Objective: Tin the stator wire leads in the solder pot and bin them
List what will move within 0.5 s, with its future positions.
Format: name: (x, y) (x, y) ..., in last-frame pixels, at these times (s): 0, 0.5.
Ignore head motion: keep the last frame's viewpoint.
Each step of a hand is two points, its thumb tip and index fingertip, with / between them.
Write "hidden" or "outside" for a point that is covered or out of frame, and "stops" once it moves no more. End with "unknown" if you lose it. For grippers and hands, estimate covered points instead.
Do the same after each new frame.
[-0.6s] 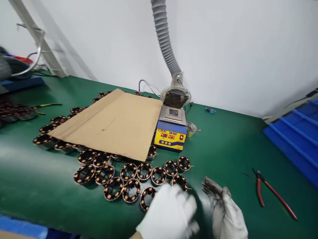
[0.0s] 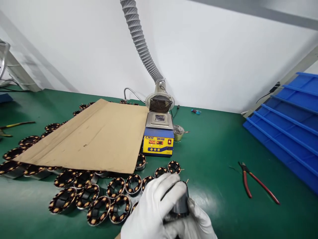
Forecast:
left hand: (183, 218)/(183, 182) (173, 223)/(173, 178)
right hand: (188, 199)/(176, 193) (189, 197)/(167, 198)

